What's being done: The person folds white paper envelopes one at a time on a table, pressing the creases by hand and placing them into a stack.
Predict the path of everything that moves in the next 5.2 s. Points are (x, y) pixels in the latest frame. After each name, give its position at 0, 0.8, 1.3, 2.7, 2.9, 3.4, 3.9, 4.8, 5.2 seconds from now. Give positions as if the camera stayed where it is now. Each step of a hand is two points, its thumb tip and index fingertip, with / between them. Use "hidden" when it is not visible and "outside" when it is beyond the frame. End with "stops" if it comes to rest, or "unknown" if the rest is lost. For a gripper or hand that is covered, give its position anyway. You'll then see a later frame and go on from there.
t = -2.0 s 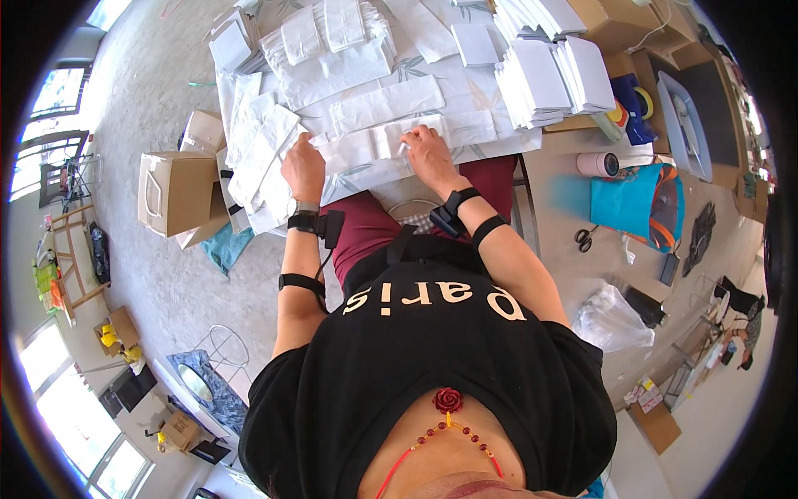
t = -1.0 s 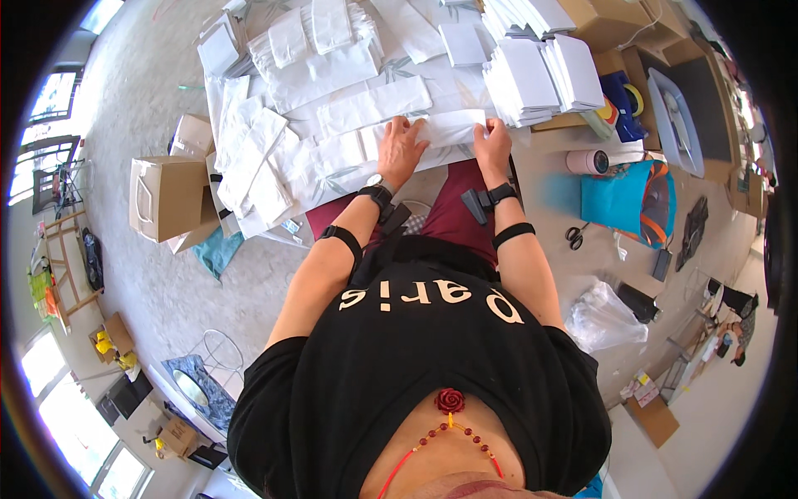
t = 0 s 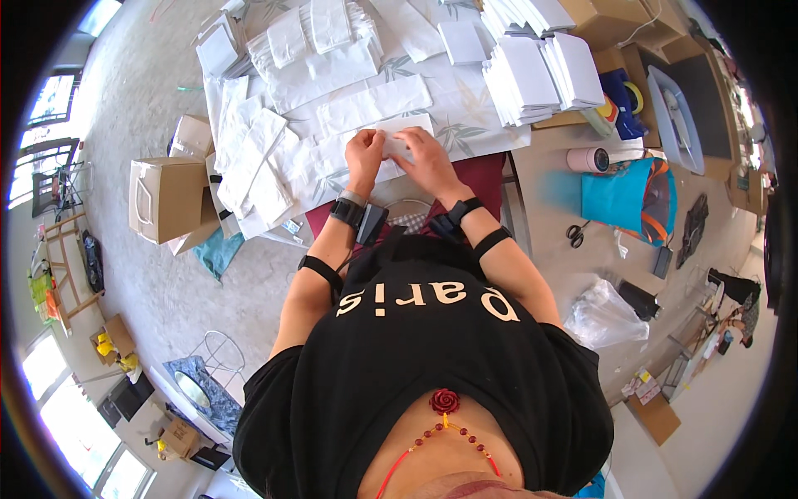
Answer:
white paper strip: (337, 152) (337, 152) (337, 152) hidden hidden hidden hidden (364, 143) (362, 138)
white paper strip: (374, 104) (374, 104) (374, 104) (379, 122) (395, 121) (415, 133) (419, 133) (449, 128) (449, 128)
left hand: (381, 130)/(383, 137) (381, 134)/(379, 141) (341, 154)/(327, 151) (362, 158)/(325, 139) (360, 159)/(337, 141) (359, 159)/(355, 147) (361, 159)/(359, 147) (347, 148)/(342, 146) (364, 142)/(362, 140)
right hand: (397, 151)/(400, 135) (428, 136)/(425, 120) (429, 145)/(427, 117) (416, 103)/(414, 100) (441, 104)/(438, 100) (470, 120)/(469, 119) (479, 130)/(488, 126) (387, 151)/(383, 131) (382, 155)/(377, 130)

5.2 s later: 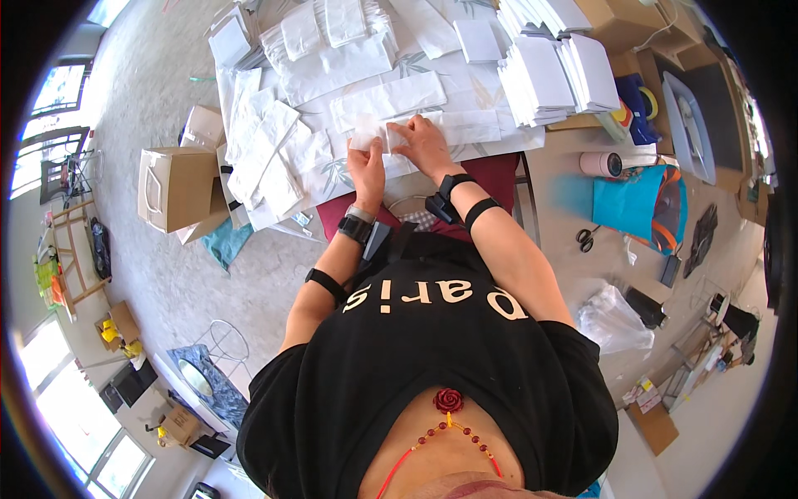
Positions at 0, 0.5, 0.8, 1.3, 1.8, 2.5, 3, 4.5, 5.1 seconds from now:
white paper strip: (374, 133) (381, 125) (413, 129) (414, 132) (419, 131) hidden hidden hidden hidden
white paper strip: (388, 99) (388, 99) (388, 99) (388, 99) (388, 99) (388, 99) (395, 94) (406, 90) (347, 98)
left hand: (377, 137)/(374, 135) (393, 137)/(387, 135) (422, 137)/(404, 127) (386, 131)/(377, 118) (424, 169)/(410, 128) (422, 98)/(419, 97) (419, 94)/(414, 91) (407, 86)/(404, 85) (347, 99)/(351, 97)
right hand: (394, 151)/(390, 126) (398, 150)/(393, 125) (433, 133)/(434, 116) (439, 130)/(446, 113) (439, 128)/(437, 115) (419, 138)/(415, 131) (418, 139)/(415, 132) (418, 140)/(415, 132) (384, 115)/(382, 106)

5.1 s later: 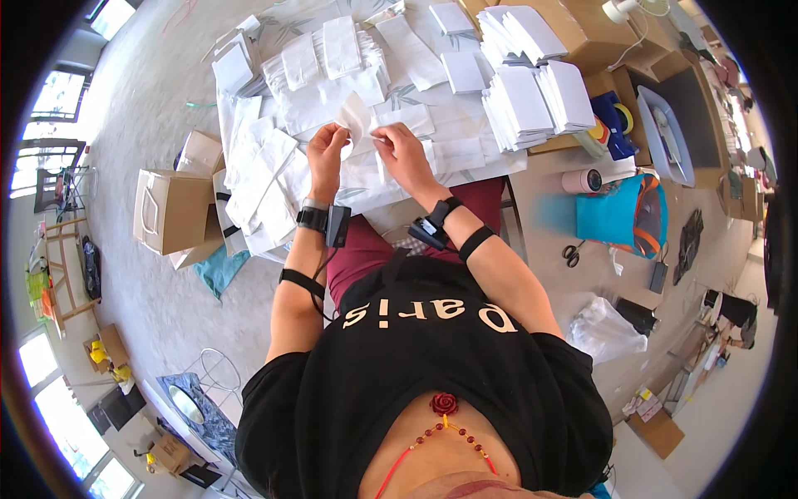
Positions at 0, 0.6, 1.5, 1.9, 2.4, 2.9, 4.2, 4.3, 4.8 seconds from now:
white paper strip: (357, 122) (336, 148) (339, 148) (349, 147) (351, 148) (353, 151) (358, 165) (359, 149) (359, 162)
left hand: (343, 129)/(347, 128) (344, 153)/(338, 147) (346, 151)/(341, 149) (354, 150)/(349, 148) (353, 150)/(348, 149) (355, 151)/(349, 147) (344, 158)/(338, 149) (365, 162)/(346, 142) (340, 160)/(337, 147)
right hand: (378, 144)/(376, 135) (350, 152)/(349, 141) (355, 154)/(350, 146) (361, 148)/(360, 143) (361, 152)/(361, 147) (363, 155)/(361, 148) (379, 147)/(379, 144) (372, 151)/(372, 148) (383, 152)/(379, 150)

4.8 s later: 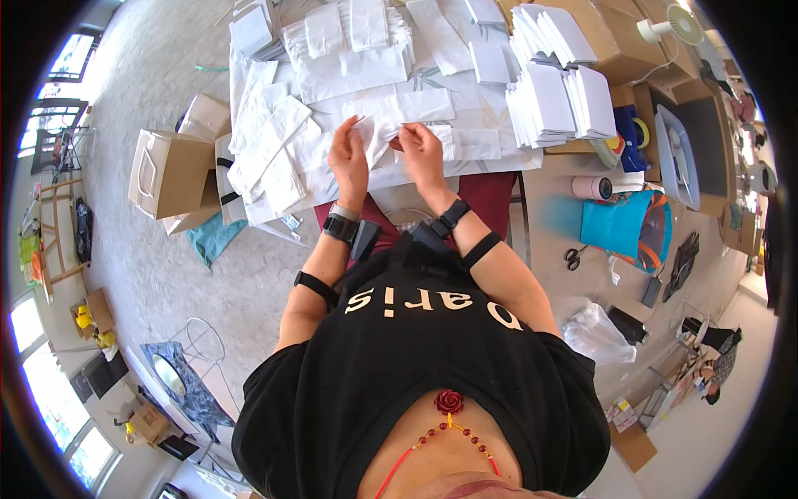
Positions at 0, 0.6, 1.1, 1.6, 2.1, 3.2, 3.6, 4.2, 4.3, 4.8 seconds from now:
white paper strip: (377, 138) (386, 146) (401, 144) stops
left hand: (355, 134)/(354, 121) (364, 146)/(334, 137) (359, 152)/(339, 137) (352, 145)/(331, 135) (352, 147)/(332, 137) (447, 154)/(447, 130) stops
right hand: (401, 131)/(397, 129) (448, 148)/(448, 148) (448, 151)/(449, 151) (450, 153)/(454, 154) (449, 156)/(454, 156) (493, 148)/(504, 146) (490, 147)/(494, 147) (485, 146)/(494, 147) (486, 146)/(494, 146) (488, 133)/(494, 134)

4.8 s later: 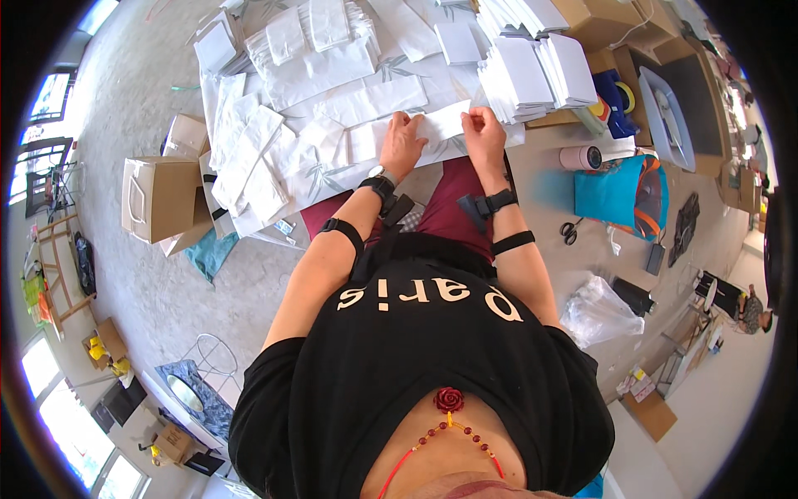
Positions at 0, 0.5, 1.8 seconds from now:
white paper strip: (435, 124) (407, 126) (399, 133)
left hand: (425, 141)/(421, 116) (392, 114)/(402, 124) (374, 135)/(369, 139)
right hand: (463, 115)/(469, 114) (409, 129)/(411, 122) (424, 134)/(422, 120)

